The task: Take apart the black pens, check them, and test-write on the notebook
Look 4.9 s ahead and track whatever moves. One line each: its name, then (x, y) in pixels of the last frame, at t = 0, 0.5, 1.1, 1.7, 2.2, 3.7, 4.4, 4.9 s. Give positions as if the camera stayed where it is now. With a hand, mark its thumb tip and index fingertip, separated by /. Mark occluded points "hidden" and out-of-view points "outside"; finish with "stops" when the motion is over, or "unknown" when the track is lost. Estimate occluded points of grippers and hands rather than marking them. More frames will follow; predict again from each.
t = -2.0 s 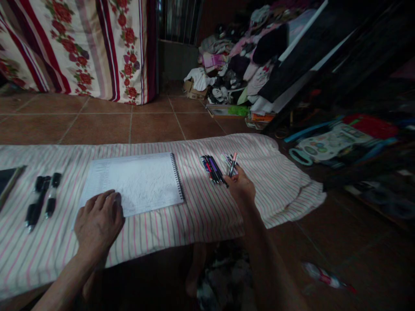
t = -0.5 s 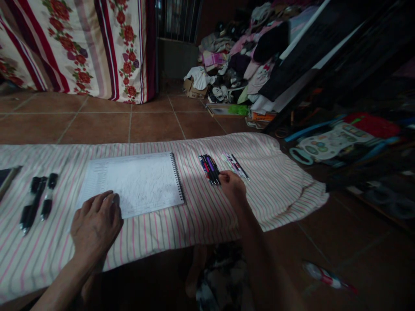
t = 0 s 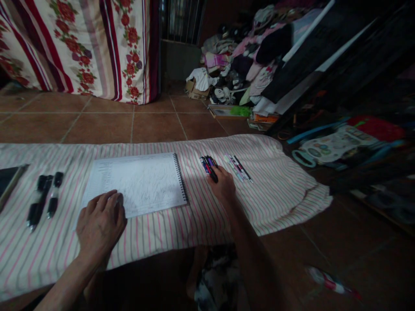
black pen with clear barrel: (55, 194) (55, 194) (55, 194) (55, 194) (49, 191) (107, 183) (117, 186) (115, 194)
left hand: (122, 205)/(121, 194) (119, 204)/(121, 194) (116, 203)/(120, 194) (66, 199)/(68, 193) (55, 198)/(59, 195) (121, 183)/(117, 178) (97, 188)/(106, 187) (118, 199)/(124, 193)
right hand: (210, 176)/(210, 166) (209, 176)/(209, 167) (176, 171)/(174, 165) (136, 182)/(133, 179) (134, 183)/(131, 180) (134, 176)/(131, 179) (139, 174)/(138, 171) (126, 181)/(127, 181)

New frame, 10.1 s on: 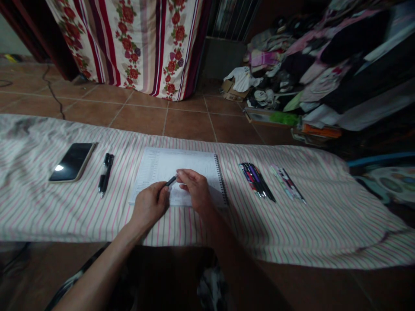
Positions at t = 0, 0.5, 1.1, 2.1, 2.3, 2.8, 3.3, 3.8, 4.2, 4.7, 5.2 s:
black pen with clear barrel: (167, 184) (165, 185) (169, 181) (178, 180) stops
left hand: (166, 188)/(168, 186) (164, 189)/(165, 185) (170, 185)/(169, 181) (178, 184)/(178, 179) (180, 186)/(181, 180) (179, 186)/(180, 183) (178, 185)/(180, 183) (182, 186)/(184, 184) (180, 185)/(181, 184) (183, 184)/(185, 188) (182, 186)/(185, 186)
right hand: (179, 171)/(177, 172) (195, 165)/(192, 165) (197, 172)/(194, 170) (184, 177)/(183, 182) (181, 176)/(183, 183) (183, 177)/(187, 186) (181, 176)/(184, 185) (185, 176)/(184, 183) (181, 177)/(182, 181) stops

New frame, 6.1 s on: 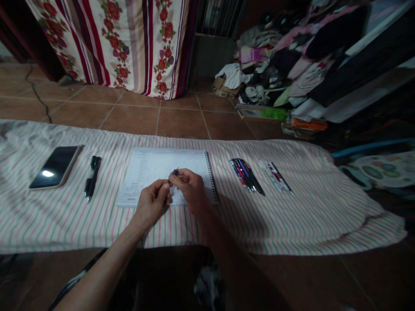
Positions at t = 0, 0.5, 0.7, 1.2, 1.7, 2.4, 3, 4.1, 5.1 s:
black rubber pen grip: hidden (173, 174) (173, 172) (176, 173) (178, 173) (180, 172) (190, 165) (201, 174) hidden
right hand: (169, 176)/(171, 177) (172, 176)/(168, 171) (168, 177)/(168, 174) (173, 177)/(172, 173) (172, 175)/(175, 174) (182, 170)/(178, 167) (192, 162)/(190, 160) (198, 176)/(197, 170) (178, 173)/(175, 175)

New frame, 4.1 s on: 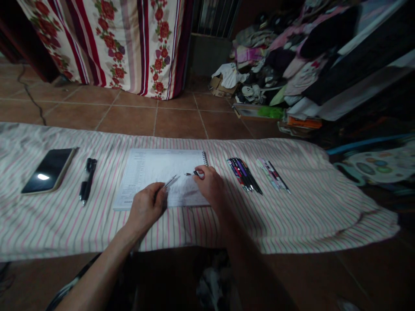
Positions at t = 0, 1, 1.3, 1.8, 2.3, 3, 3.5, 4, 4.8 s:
black pen with clear barrel: (167, 185) (165, 185) (165, 185) (163, 187) (155, 187) (155, 186) (155, 187) (156, 187) (140, 191)
thin pen ink refill: (175, 177) (172, 178) (174, 177) (180, 174) (184, 166) (170, 179) (169, 180) (170, 181) (165, 184)
left hand: (165, 189)/(166, 186) (164, 189)/(166, 185) (163, 189)/(164, 185) (161, 192)/(160, 188) (153, 192)/(152, 188) (155, 191)/(155, 184) (155, 190)/(159, 184) (155, 190)/(159, 183) (139, 192)/(142, 186)
right hand: (196, 176)/(195, 170) (175, 173)/(173, 176) (178, 172)/(176, 176) (192, 163)/(190, 166) (198, 163)/(197, 163) (183, 180)/(180, 180) (181, 182)/(179, 181) (181, 183)/(178, 181) (175, 182)/(169, 182)

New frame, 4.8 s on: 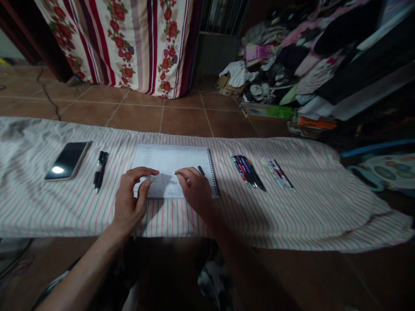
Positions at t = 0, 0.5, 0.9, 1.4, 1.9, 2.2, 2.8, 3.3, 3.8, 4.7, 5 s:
black pen with clear barrel: (149, 179) (150, 191) (142, 194) (139, 197) (135, 193) (143, 198) (115, 173) (118, 171) (137, 180) (148, 177) (152, 177)
thin pen ink refill: (170, 175) (170, 175) (170, 175) (170, 175) (170, 175) (170, 175) (170, 175) (170, 175) (173, 174) (175, 166) (177, 164)
left hand: (148, 180)/(151, 175) (142, 201)/(143, 195) (137, 204)/(138, 198) (134, 207)/(129, 199) (134, 201)/(128, 193) (140, 205)/(141, 197) (121, 172)/(112, 171) (125, 175)/(115, 172) (140, 183)/(139, 178) (148, 181)/(149, 176) (152, 181)/(151, 177)
right hand: (180, 175)/(175, 175) (156, 192)/(149, 179) (148, 195)/(141, 192) (146, 194)/(138, 182) (150, 193)/(142, 182) (151, 194)/(142, 188) (159, 189)/(152, 183) (187, 174)/(182, 171) (183, 174)/(180, 172) (185, 171)/(180, 168) (188, 169)/(183, 164)

